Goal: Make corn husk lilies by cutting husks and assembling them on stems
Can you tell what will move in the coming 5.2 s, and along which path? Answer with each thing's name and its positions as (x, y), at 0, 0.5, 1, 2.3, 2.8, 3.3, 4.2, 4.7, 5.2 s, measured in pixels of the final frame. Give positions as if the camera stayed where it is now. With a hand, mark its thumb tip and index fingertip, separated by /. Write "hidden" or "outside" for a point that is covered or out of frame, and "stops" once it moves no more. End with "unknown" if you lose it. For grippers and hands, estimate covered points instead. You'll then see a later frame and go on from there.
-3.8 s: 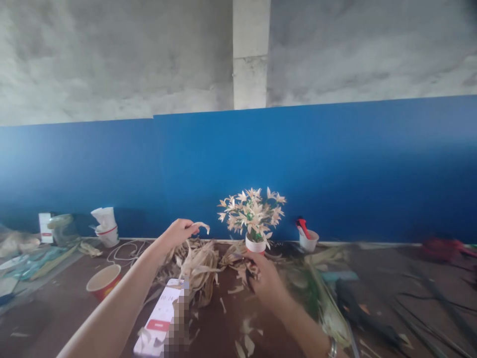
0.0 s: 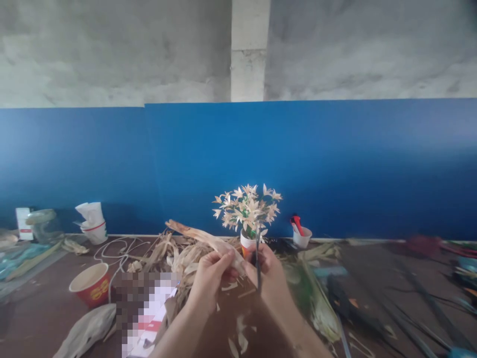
long dried corn husk: (210, 241) (193, 230) (190, 231) (200, 227) (204, 227) (201, 226) (198, 227) (192, 228) (187, 232)
black scissors: (258, 265) (240, 259) (234, 266) (241, 272) (243, 277) (243, 278) (244, 280) (243, 274) (242, 274)
left hand: (236, 250)/(234, 260) (217, 237)/(215, 244) (213, 237)/(213, 246) (218, 237)/(218, 247) (221, 240)/(220, 250) (219, 238)/(217, 248) (217, 237)/(216, 248) (214, 236)/(214, 251) (210, 237)/(211, 251)
right hand: (239, 263)/(248, 254) (233, 271)/(233, 272) (227, 277)/(227, 287) (235, 287)/(239, 291) (237, 296)/(242, 299) unknown

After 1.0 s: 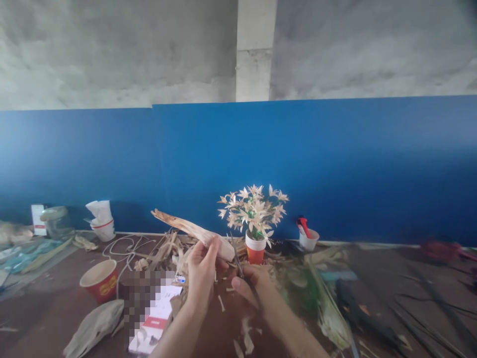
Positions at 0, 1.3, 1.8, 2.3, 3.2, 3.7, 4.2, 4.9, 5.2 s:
long dried corn husk: (195, 231) (206, 227) (209, 228) (206, 227) (203, 227) (197, 228) (192, 232) stops
black scissors: (239, 267) (247, 274) (249, 278) (249, 279) (250, 282) (249, 276) (247, 276) (244, 274) (244, 274)
right hand: (233, 278)/(232, 288) (241, 289)/(245, 293) (243, 298)/(247, 301) unknown

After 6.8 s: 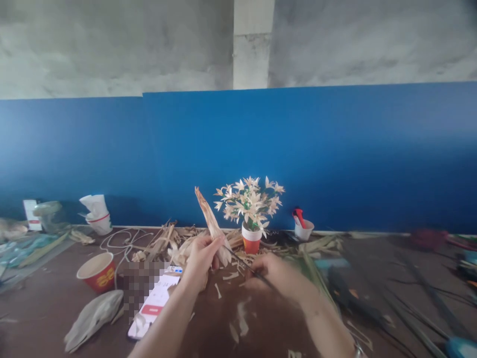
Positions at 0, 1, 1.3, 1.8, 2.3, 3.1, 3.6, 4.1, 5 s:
long dried corn husk: (212, 225) (195, 226) (198, 226) (195, 229) (197, 229) (203, 224) (210, 225) (215, 229) (203, 223)
left hand: (225, 235)/(223, 251) (221, 232)/(217, 238) (225, 234)/(222, 241) (222, 234)/(220, 240) (224, 233)/(221, 240) (227, 234)/(225, 242) (229, 238)/(229, 246) (231, 244)/(230, 252) (225, 234)/(225, 243)
right hand: (244, 287)/(246, 288) (242, 276)/(244, 279) (237, 273)/(243, 278) (236, 277)/(242, 280) (236, 272)/(238, 279) (242, 277)/(245, 282) (247, 288)/(251, 287) unknown

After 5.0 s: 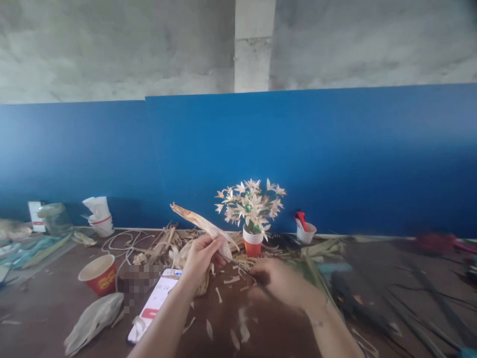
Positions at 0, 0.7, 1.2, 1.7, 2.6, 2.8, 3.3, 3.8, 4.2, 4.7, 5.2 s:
long dried corn husk: (204, 226) (205, 226) (203, 225) (203, 224) (205, 225) (204, 225) (200, 225) (195, 226) (193, 227) (188, 230) (189, 232)
black scissors: (251, 274) (251, 273) (250, 270) (250, 271) (251, 272) (251, 272) (251, 271) (249, 266) (247, 266) (245, 265) (244, 264)
right hand: (249, 296)/(250, 294) (253, 290)/(253, 291) (256, 284)/(255, 288) (256, 285)/(254, 291) (256, 286)/(255, 290) (256, 286)/(256, 290) (257, 284)/(257, 291) (255, 280)/(255, 289) (256, 280)/(250, 285) (251, 278)/(249, 285) (251, 278)/(249, 284)

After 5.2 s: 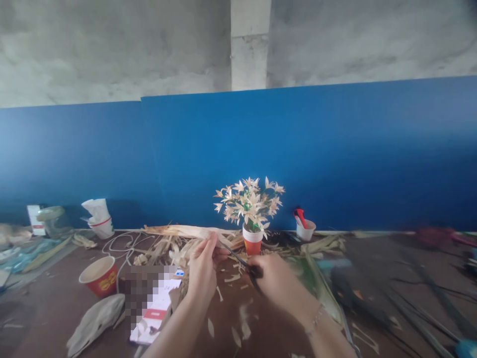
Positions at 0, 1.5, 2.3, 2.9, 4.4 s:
long dried corn husk: (188, 232) (208, 222) (213, 222) (216, 223) (211, 222)
black scissors: (244, 263) (247, 268) (250, 270) (251, 271) (255, 259)
left hand: (218, 234)/(218, 242) (223, 236)/(218, 250) (227, 238)/(224, 252) (229, 240)/(227, 252) (228, 239)/(224, 246)
right hand: (251, 276)/(248, 282) (248, 289)/(251, 292) (249, 291)/(250, 293) (250, 292)/(251, 291) (246, 268)/(248, 267)

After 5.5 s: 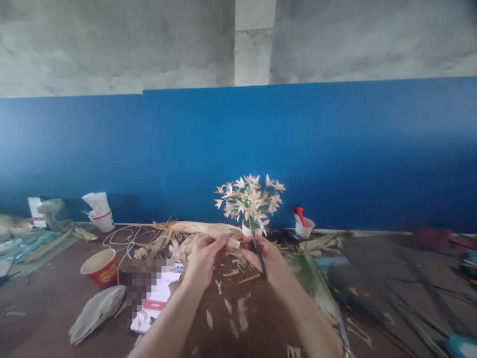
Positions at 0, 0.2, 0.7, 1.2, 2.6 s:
long dried corn husk: (206, 230) (208, 232) (209, 231) (197, 217) (203, 219)
black scissors: (258, 252) (258, 253) (257, 254) (246, 258) (238, 260)
left hand: (229, 235)/(228, 241) (237, 243)/(235, 248) (241, 244)/(238, 249) (222, 230)/(220, 239) (226, 233)/(224, 244)
right hand: (240, 252)/(243, 246) (240, 251)/(245, 243) (245, 255)/(245, 243) (237, 276)/(237, 267) (231, 273)/(235, 284)

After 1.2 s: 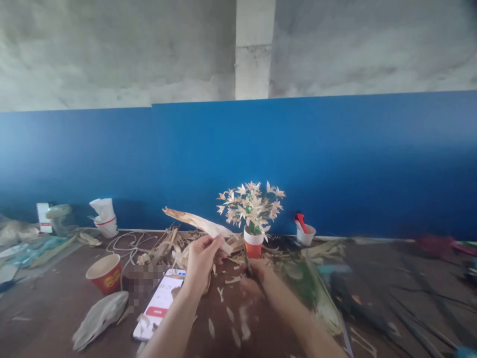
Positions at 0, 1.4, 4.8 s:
long dried corn husk: (200, 223) (205, 225) (215, 225)
black scissors: (247, 264) (239, 266) (242, 276)
left hand: (224, 236)/(221, 245) (228, 239)/(225, 250) (227, 244)/(223, 259)
right hand: (239, 281)/(239, 273) (233, 278)/(236, 290) (245, 303)/(248, 306)

